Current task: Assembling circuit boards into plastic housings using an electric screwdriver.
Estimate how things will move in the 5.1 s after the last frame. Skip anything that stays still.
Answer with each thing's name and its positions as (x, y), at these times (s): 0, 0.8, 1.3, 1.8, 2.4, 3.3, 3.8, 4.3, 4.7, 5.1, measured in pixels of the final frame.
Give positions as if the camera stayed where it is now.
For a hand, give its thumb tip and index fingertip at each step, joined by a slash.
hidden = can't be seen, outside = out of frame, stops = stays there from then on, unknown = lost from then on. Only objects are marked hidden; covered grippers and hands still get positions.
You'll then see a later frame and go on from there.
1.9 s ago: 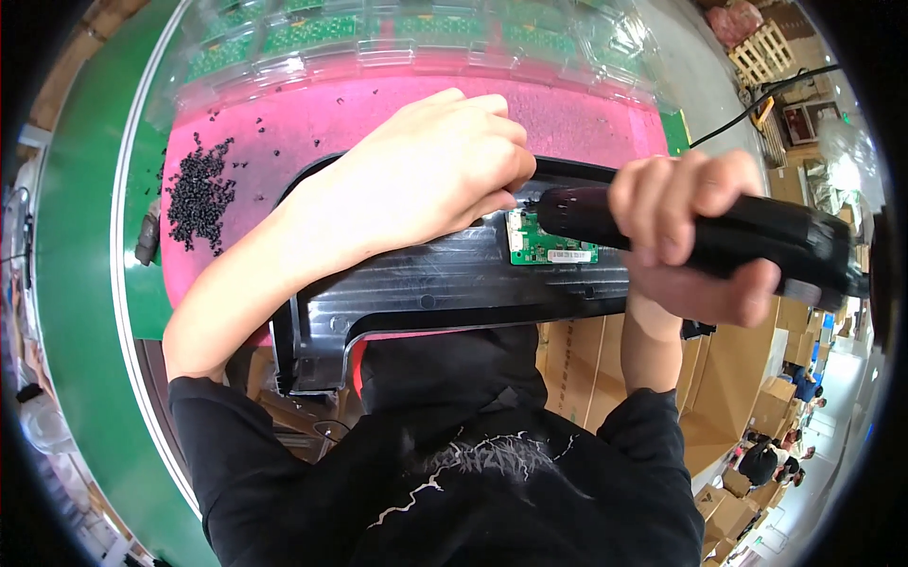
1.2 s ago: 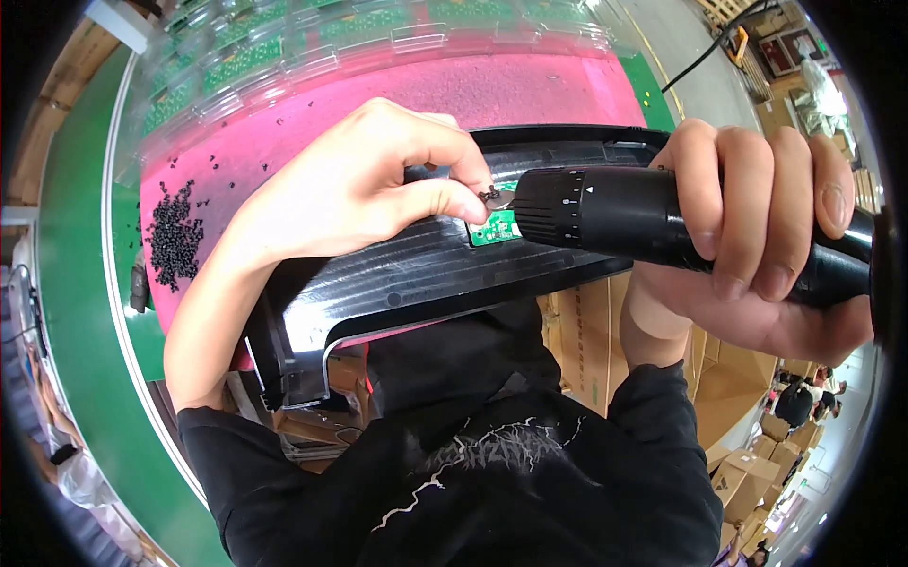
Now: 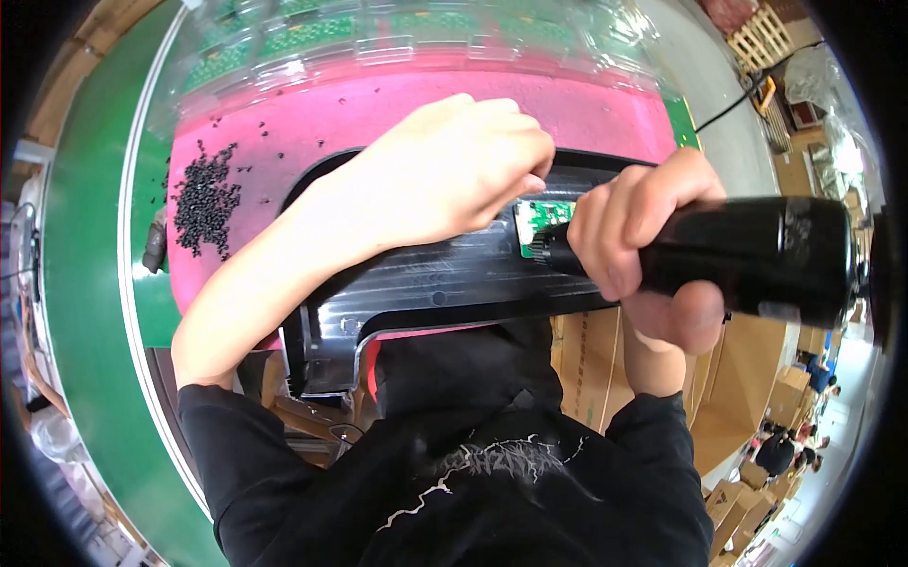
black electric screwdriver: (695, 252) (730, 259) (755, 261) (747, 230) (682, 148) (669, 118) stops
black plastic housing with circuit board: (482, 262) (482, 262) (482, 262) (521, 246) (524, 235) hidden hidden (72, 323) (115, 424) (115, 424)
black plastic housing: hidden hidden hidden hidden hidden (654, 333) (635, 334) (663, 320) (681, 358) (688, 358)
left hand: (530, 187)/(530, 168) (537, 222)/(538, 200) (558, 220)/(550, 99) (496, 144)/(511, 109) (472, 185)/(488, 130) unknown
right hand: (713, 297)/(641, 205) (828, 414)/(832, 266) (813, 320)/(757, 218) (793, 258)/(720, 191) (742, 122)/(722, 120) (733, 298)/(737, 319) (663, 340)/(666, 341) (626, 359)/(618, 357) (646, 332)/(640, 329) (662, 344)/(657, 339)

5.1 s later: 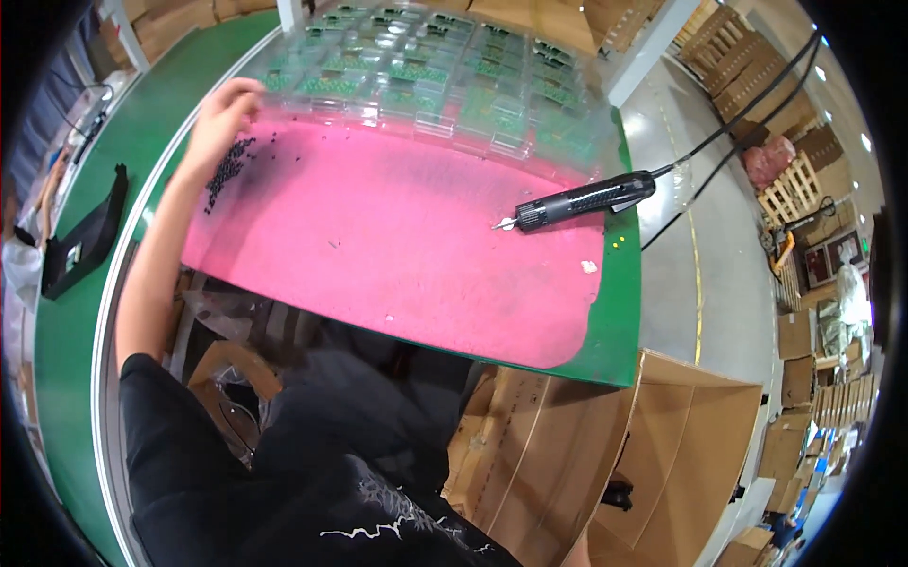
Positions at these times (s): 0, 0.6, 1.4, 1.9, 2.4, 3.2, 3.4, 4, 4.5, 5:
black plastic housing: (617, 492) (682, 487) (687, 408) (667, 401) (673, 413) (678, 450) (702, 462) (456, 303) (419, 272) (420, 291)
black plastic housing: hidden (671, 514) (668, 405) (652, 400) (649, 410) (650, 408) (660, 403) (619, 298) stops
left hand: (253, 98)/(263, 91) (355, 128)/(367, 128) (344, 126)/(353, 129) (345, 141)/(355, 144) (334, 151)/(347, 149) (559, 467)/(592, 470) (562, 461)/(600, 469) (162, 113)/(181, 87) (325, 184)/(335, 167) (329, 200)/(323, 188)
right hand: (595, 475)/(592, 470) (731, 467)/(723, 471) (685, 434)/(687, 455) (621, 434)/(631, 447) (658, 420)/(665, 443) (684, 436)/(683, 438) (727, 464)/(722, 466) (535, 422)/(557, 419) (483, 356)/(525, 336) (569, 85)/(569, 66)

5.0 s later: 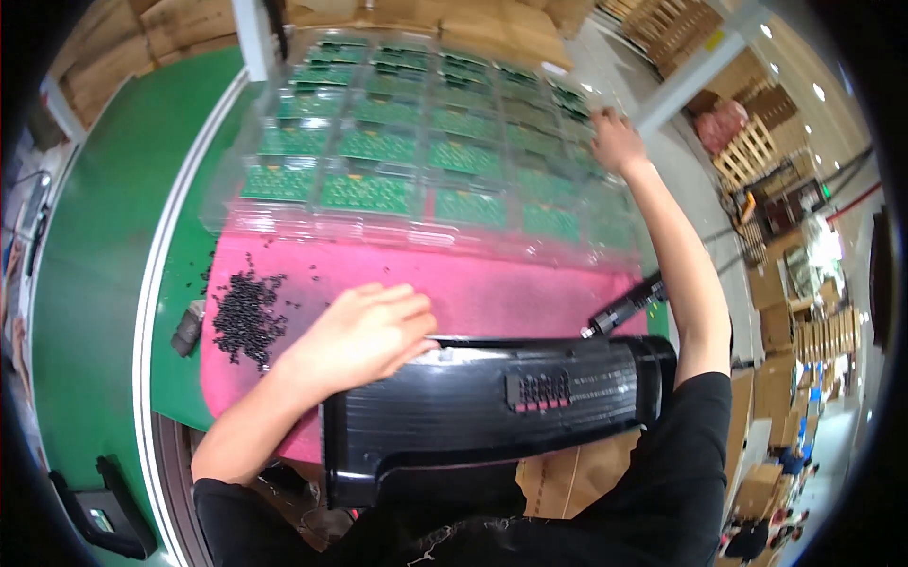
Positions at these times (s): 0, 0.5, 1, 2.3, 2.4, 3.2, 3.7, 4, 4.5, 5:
black electric screwdriver: (629, 305) (629, 305) (629, 305) (629, 305) (629, 305) (629, 305) (635, 268) (576, 224) (701, 321) (672, 435)
green circuit board: hidden (581, 103) (569, 349) (535, 384) stops
left hand: (429, 348)/(416, 334) (437, 346)/(427, 327) (533, 335)/(559, 283) (487, 406)/(506, 362) (487, 406)/(506, 362) (479, 352)/(479, 308) (326, 282)/(328, 256) (311, 277)/(315, 271) (440, 298)/(443, 284) (537, 392)/(545, 374)
right hand: (596, 142)/(594, 118) (595, 119)/(593, 101) (601, 381)/(593, 337) (561, 401)/(571, 362) (562, 401)/(572, 362) (597, 381)/(618, 320) (670, 245)/(684, 238) (571, 246)/(578, 211) (794, 315)/(754, 275) (752, 517)/(763, 445)

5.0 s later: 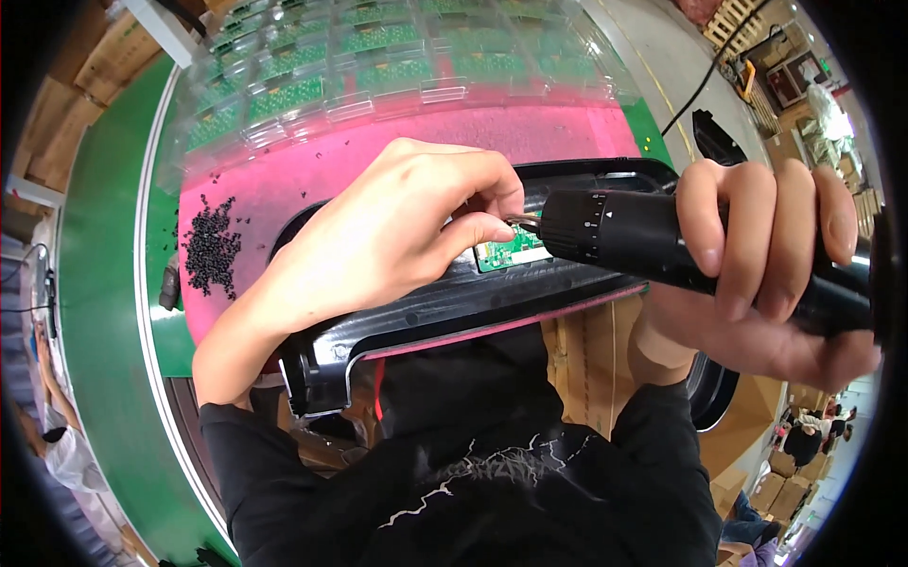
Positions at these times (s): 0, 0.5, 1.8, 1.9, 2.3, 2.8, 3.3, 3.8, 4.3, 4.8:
black electric screwdriver: (688, 244) (674, 243) (646, 151) (650, 153) (652, 235) (608, 224) (606, 191) (576, 159) (610, 188) (636, 205)
left hand: (494, 231)/(496, 205) (473, 237)/(481, 216) (414, 261)/(476, 242) (404, 255)/(475, 236) (468, 228)/(517, 202) (476, 232)/(536, 195) (452, 217)/(491, 190) (448, 207)/(491, 174) (465, 209)/(514, 180) (488, 223)/(539, 180)
right hand: (843, 387)/(837, 245) (808, 390)/(793, 251) (664, 132)/(606, 109) (681, 132)/(612, 108) (810, 350)/(782, 225) (766, 395)/(724, 209) (745, 211)/(614, 133) (581, 147)/(519, 130) (761, 179)/(657, 123) (808, 218)/(716, 131)

